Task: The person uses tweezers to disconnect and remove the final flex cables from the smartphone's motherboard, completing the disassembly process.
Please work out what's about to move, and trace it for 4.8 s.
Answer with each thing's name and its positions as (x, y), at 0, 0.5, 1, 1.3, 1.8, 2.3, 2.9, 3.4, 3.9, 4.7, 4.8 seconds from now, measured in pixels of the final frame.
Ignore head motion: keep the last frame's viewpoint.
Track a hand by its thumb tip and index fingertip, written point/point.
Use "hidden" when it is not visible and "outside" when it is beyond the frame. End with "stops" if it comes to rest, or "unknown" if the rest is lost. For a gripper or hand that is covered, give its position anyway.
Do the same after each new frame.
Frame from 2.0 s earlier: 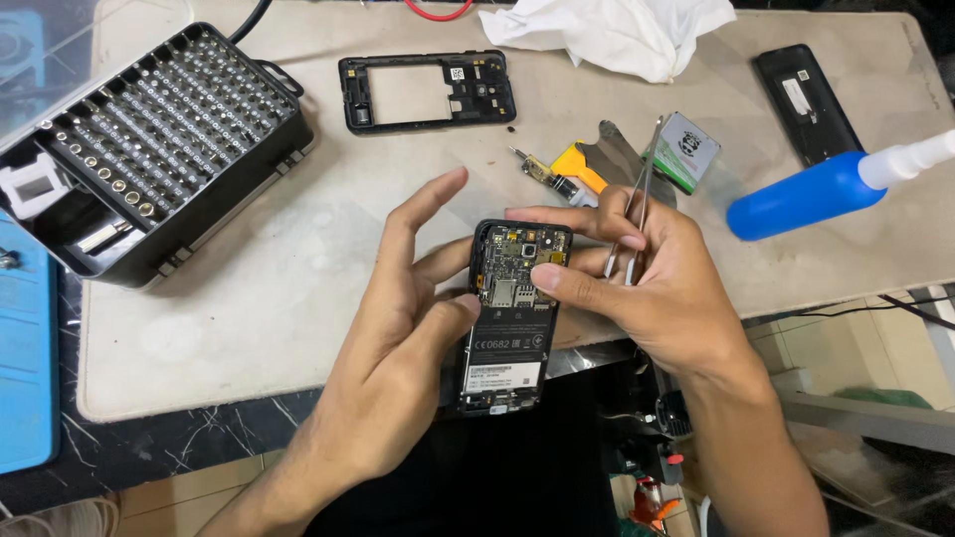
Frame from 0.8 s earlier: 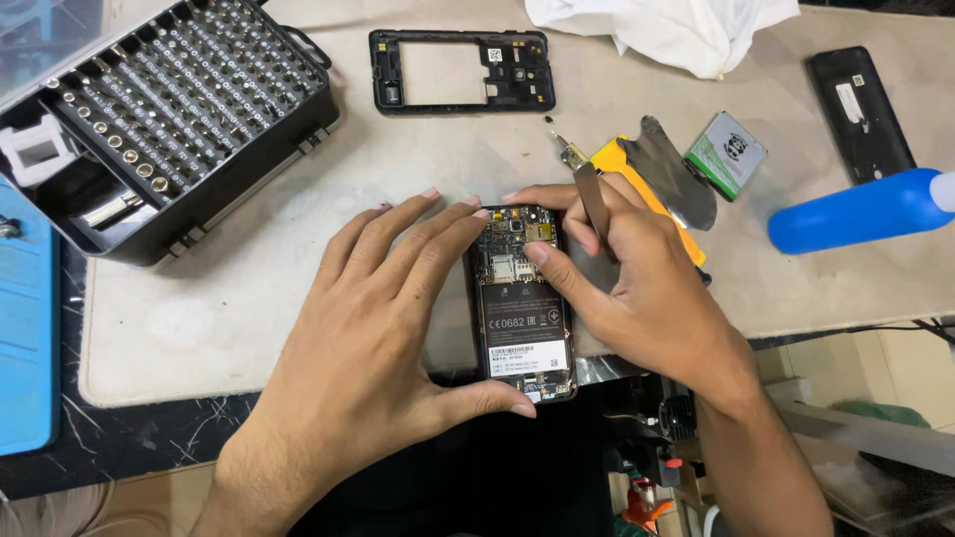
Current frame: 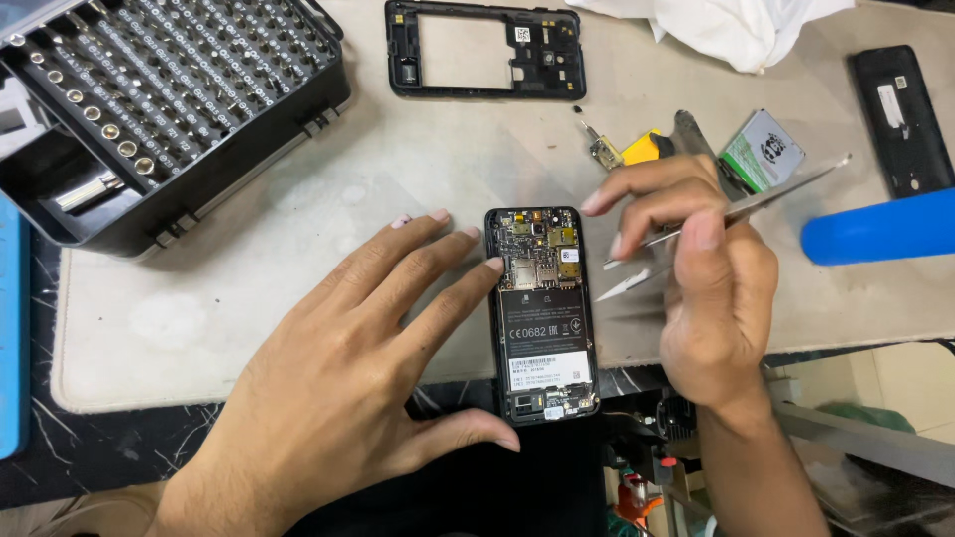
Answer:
metal tweezers with white tips: (719, 221) (695, 258) (655, 258) (643, 260) (642, 262) (640, 263) (665, 245) (665, 252) (660, 252) (653, 251) (653, 247)
right hand: (707, 220)/(618, 252) (653, 251)/(603, 231) (604, 254)/(590, 241) (590, 258)/(579, 246) (588, 256)/(573, 248) (585, 255)/(572, 247) (616, 231)/(596, 231) (652, 238)/(611, 232) (628, 236)/(593, 236) stops

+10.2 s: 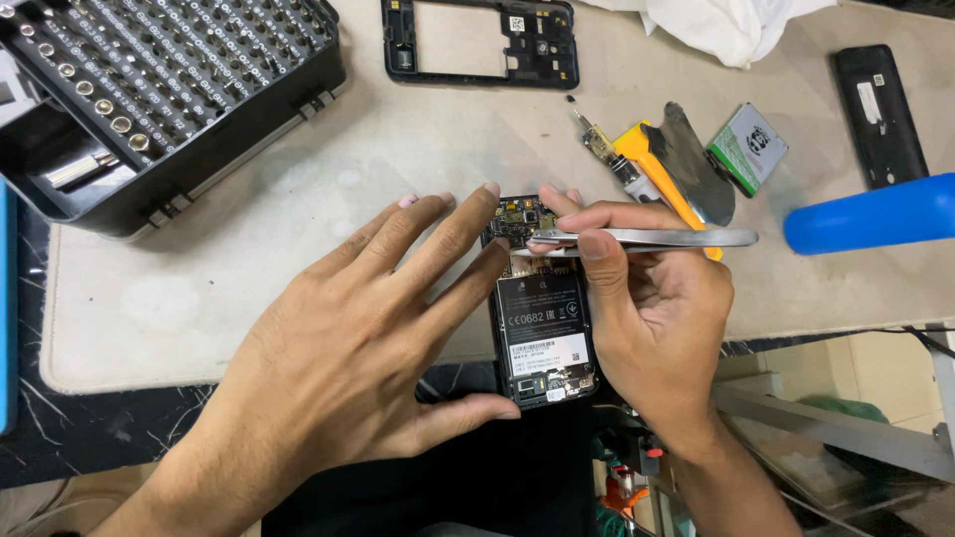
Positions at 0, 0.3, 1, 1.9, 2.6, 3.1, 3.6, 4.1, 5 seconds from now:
left hand: (529, 418)/(509, 246) (527, 420)/(506, 244) (528, 418)/(488, 230) (527, 416)/(494, 269) (528, 409)/(493, 266) (529, 405)/(493, 257) (530, 407)/(494, 254) (527, 410)/(495, 261) (529, 411)/(498, 261)
right hand: (587, 225)/(564, 230) (596, 230)/(567, 233) (591, 242)/(566, 234) (602, 240)/(570, 235) (607, 240)/(584, 234) (593, 254)/(568, 247) stops

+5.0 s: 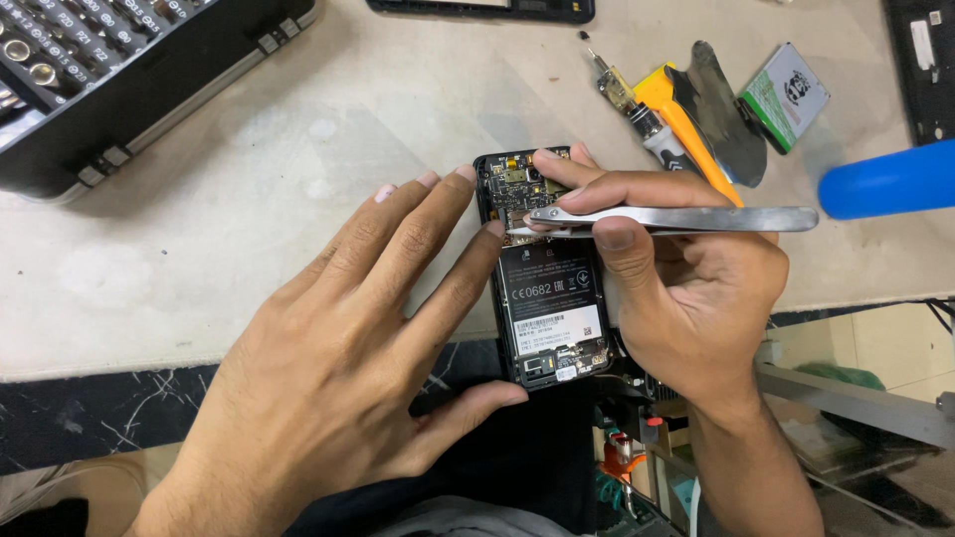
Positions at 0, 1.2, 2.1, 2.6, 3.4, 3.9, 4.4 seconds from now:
opened black smartphone: (543, 267) (546, 267) (546, 268) (548, 269) (548, 271) (555, 272) (572, 279)
metal tweezers with white tips: (662, 221) (682, 206) (678, 211) (675, 211) (699, 194) (728, 194) (825, 260)
left hand: (533, 396)/(498, 227) (536, 395)/(491, 225) (533, 395)/(495, 233) (534, 394)/(497, 233) (538, 395)/(516, 233) (538, 393)/(516, 233) (590, 441)/(555, 157)
right hand: (606, 216)/(572, 209) (635, 198)/(593, 200) (619, 201)/(582, 204) (619, 205)/(577, 205) (648, 183)/(606, 184) (664, 172)/(610, 174) (702, 201)/(659, 147)

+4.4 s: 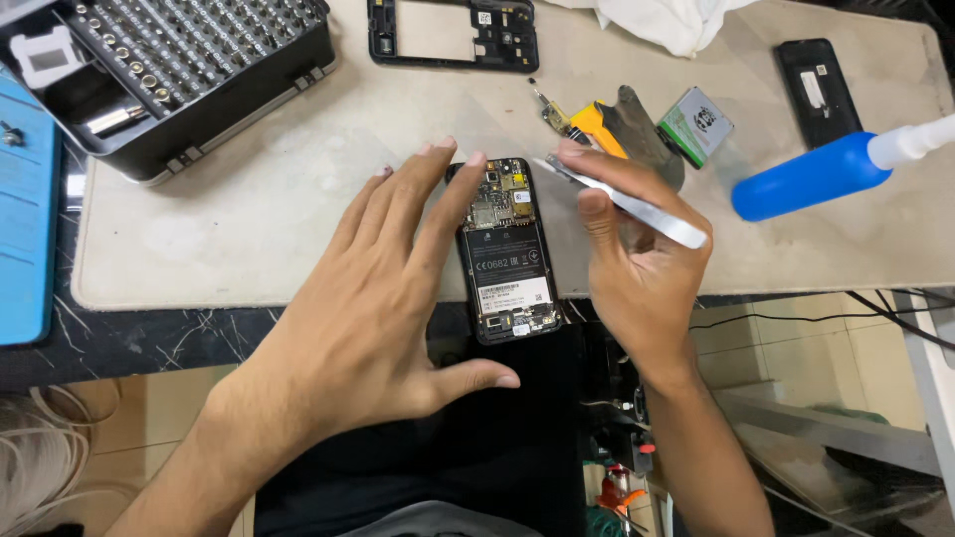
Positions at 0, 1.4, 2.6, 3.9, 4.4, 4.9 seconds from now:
opened black smartphone: (504, 251) (468, 254) (588, 256) (494, 267) (501, 283) (479, 258)
metal tweezers with white tips: (624, 201) (627, 243) stops
green and white phone battery: (695, 125) (694, 130) (639, 233) (527, 310) (534, 308) (510, 299)
left hand: (531, 386)/(483, 161) (491, 367)/(413, 120) (617, 376)/(519, 109) (512, 325)/(477, 181) (506, 347)/(497, 240) (498, 327)/(502, 206)
right hand: (587, 189)/(566, 158) (687, 137)/(701, 74) (698, 308)/(702, 225) (512, 380)/(579, 320) (519, 359)/(598, 377) (500, 358)/(530, 319)

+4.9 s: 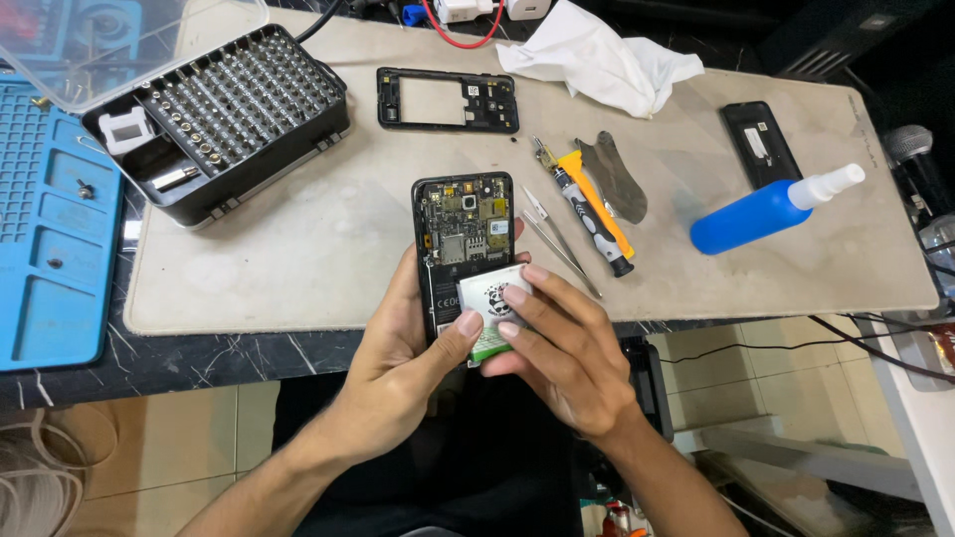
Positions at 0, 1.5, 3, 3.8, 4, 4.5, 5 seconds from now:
opened black smartphone: (466, 265) (491, 280) (500, 285) (494, 282) (506, 291) (503, 286) (493, 285)
green and white phone battery: (495, 310) (496, 320) (499, 327) (494, 320) (501, 329) (499, 326) (493, 314)
left hand: (480, 318)/(485, 227) (501, 339)/(514, 259) (499, 344)/(506, 271) (491, 333)/(501, 251) (499, 343)/(509, 264) (501, 350)/(511, 271) (482, 307)/(513, 252)
right hand: (485, 356)/(508, 319) (494, 370)/(511, 338) (516, 357)/(549, 296) (519, 367)/(542, 291) (525, 353)/(558, 317) (526, 344)/(553, 310) (518, 339)/(544, 307)

